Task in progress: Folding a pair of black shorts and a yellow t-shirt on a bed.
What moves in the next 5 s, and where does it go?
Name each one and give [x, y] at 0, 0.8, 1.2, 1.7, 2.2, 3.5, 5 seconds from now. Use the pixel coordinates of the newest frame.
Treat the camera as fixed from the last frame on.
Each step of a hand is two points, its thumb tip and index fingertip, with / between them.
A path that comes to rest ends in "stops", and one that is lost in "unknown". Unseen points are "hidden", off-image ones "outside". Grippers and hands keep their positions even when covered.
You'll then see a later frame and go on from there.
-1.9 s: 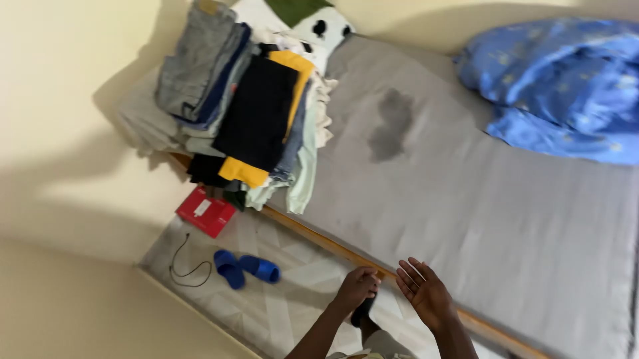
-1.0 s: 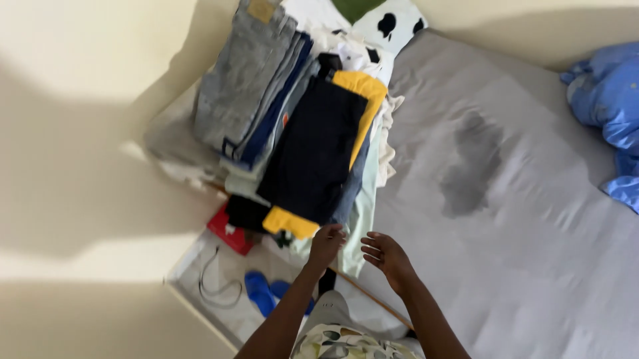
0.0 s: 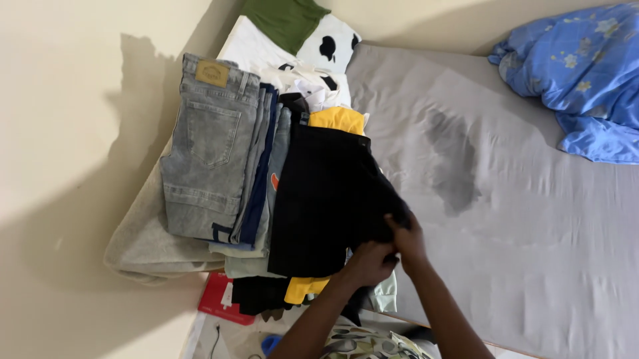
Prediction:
black shorts: [329, 197] [531, 291] [621, 312] [619, 284] [557, 251] [575, 265] [575, 282]
left hand: [390, 263]/[389, 259] [508, 225]/[501, 214] [574, 255]/[567, 257] [628, 242]/[616, 243] [617, 244]/[612, 243] [604, 230]/[597, 231] [552, 250]/[543, 256]
right hand: [382, 220]/[394, 209] [539, 259]/[501, 261] [612, 282]/[602, 273] [611, 266]/[624, 254] [576, 258]/[572, 255] [598, 259]/[599, 247] [601, 259]/[576, 262]

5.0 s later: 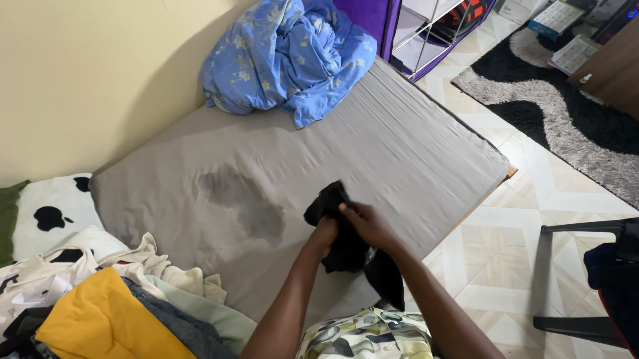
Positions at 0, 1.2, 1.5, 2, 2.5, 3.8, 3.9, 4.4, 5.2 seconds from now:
black shorts: [347, 237] [336, 207] [359, 223] [346, 210] [353, 227] [352, 221] [338, 229] [330, 233] [368, 239]
left hand: [336, 210]/[342, 213] [314, 187]/[314, 187] [350, 223]/[357, 217] [354, 219]/[349, 210] [328, 227]/[318, 221] [346, 238]/[348, 225] [343, 220]/[342, 212] [333, 196]/[338, 198] [349, 230]/[350, 233]
right hand: [342, 208]/[342, 217] [351, 198]/[352, 216] [351, 191]/[355, 211] [362, 183]/[354, 195] [367, 201]/[369, 201] [385, 188]/[381, 195] [388, 181]/[386, 188] [356, 195]/[364, 199] [360, 207]/[362, 216]

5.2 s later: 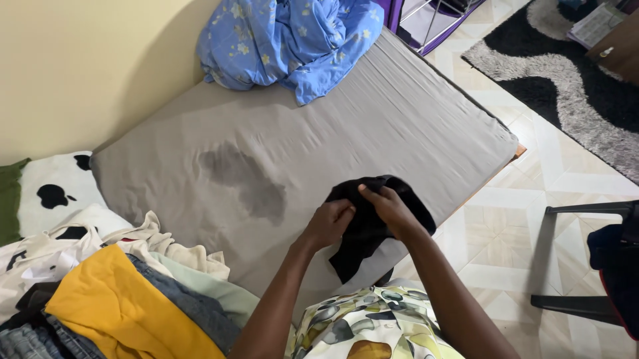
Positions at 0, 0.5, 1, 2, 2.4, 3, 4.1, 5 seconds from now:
black shorts: [369, 219] [348, 236] [334, 228] [356, 204] [323, 206] [359, 229] [337, 235] [338, 208]
left hand: [351, 210]/[351, 213] [341, 220]/[342, 220] [337, 223]/[340, 222] [346, 176]/[343, 179] [307, 145]/[291, 134] [329, 174]/[333, 188] [344, 207]/[352, 202] [377, 203]/[374, 196]
right hand: [363, 187]/[364, 196] [325, 224]/[347, 233] [314, 248]/[340, 251] [376, 192]/[381, 185] [373, 189]/[371, 208] [359, 205]/[360, 190] [330, 213]/[327, 217] [375, 200]/[368, 195]

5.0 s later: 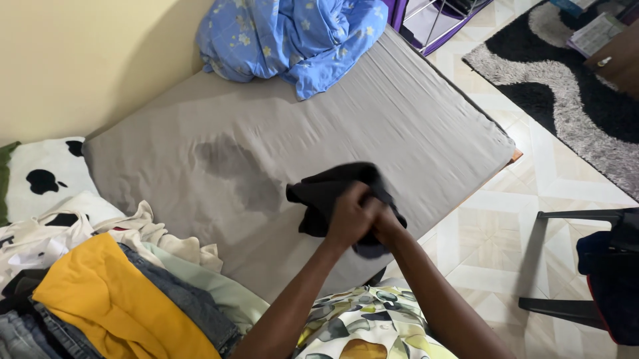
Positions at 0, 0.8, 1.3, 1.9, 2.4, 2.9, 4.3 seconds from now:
black shorts: [337, 202] [396, 227] [364, 214] [377, 186] [348, 197] [358, 205] [350, 205]
left hand: [379, 199]/[376, 192] [396, 231]/[404, 230] [309, 214]/[313, 204] [353, 188]/[354, 189] [331, 184]/[332, 200] [333, 197]/[335, 205] [335, 214]/[328, 216]
right hand: [375, 197]/[368, 191] [386, 202]/[395, 183] [375, 192]/[377, 181] [379, 187]/[366, 185] [354, 188]/[347, 198] [368, 187]/[362, 204] [368, 188]/[374, 211]

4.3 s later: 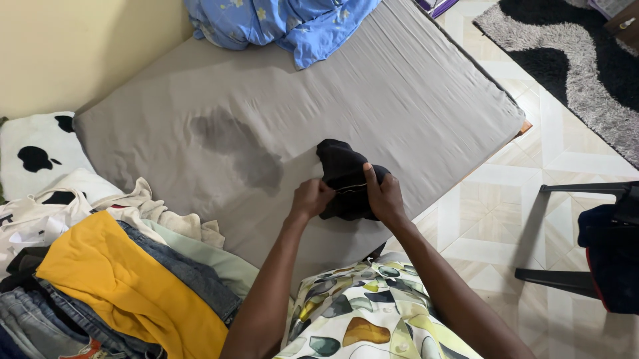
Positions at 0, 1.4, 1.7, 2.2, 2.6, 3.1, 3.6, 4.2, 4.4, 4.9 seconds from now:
black shorts: [347, 182] [383, 173] [392, 155] [401, 166] [403, 192] [361, 177] [371, 183] [354, 192] [345, 187] [283, 174]
left hand: [333, 192]/[326, 194] [386, 234]/[378, 190] [398, 194]/[396, 171] [409, 196]/[417, 187] [432, 246]/[451, 243] [335, 136]/[332, 144] [332, 189]/[323, 174] [281, 165]/[290, 166] [267, 163]/[275, 161] [294, 142]/[301, 137]
right hand: [367, 166]/[373, 189] [389, 198]/[388, 180] [379, 194]/[377, 178] [397, 209]/[392, 197] [377, 185]/[371, 178] [377, 171]/[368, 168] [391, 148]/[384, 148] [417, 160]/[417, 154] [429, 159]/[431, 153] [378, 169]/[380, 159]

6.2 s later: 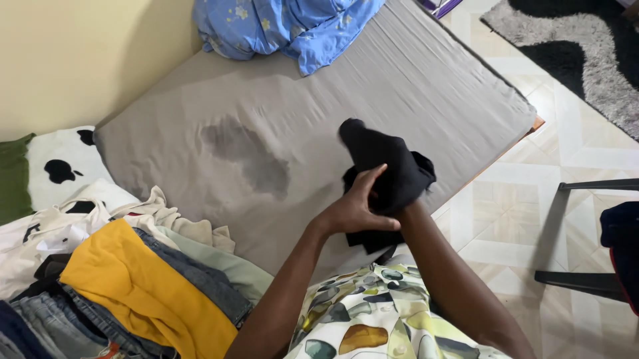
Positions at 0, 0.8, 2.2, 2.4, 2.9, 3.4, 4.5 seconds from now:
black shorts: [387, 175] [434, 206] [333, 171] [340, 155] [343, 170] [316, 190] [341, 142]
left hand: [394, 227]/[385, 174] [450, 214]/[461, 225] [257, 130]/[265, 142] [251, 107]/[251, 126] [285, 155]/[288, 160] [304, 159]/[302, 164] [302, 89]/[293, 86]
right hand: [386, 168]/[371, 164] [397, 175]/[381, 176] [444, 142]/[440, 143] [466, 124]/[461, 126] [443, 173]/[435, 172] [389, 169]/[386, 153] [396, 113]/[407, 102]

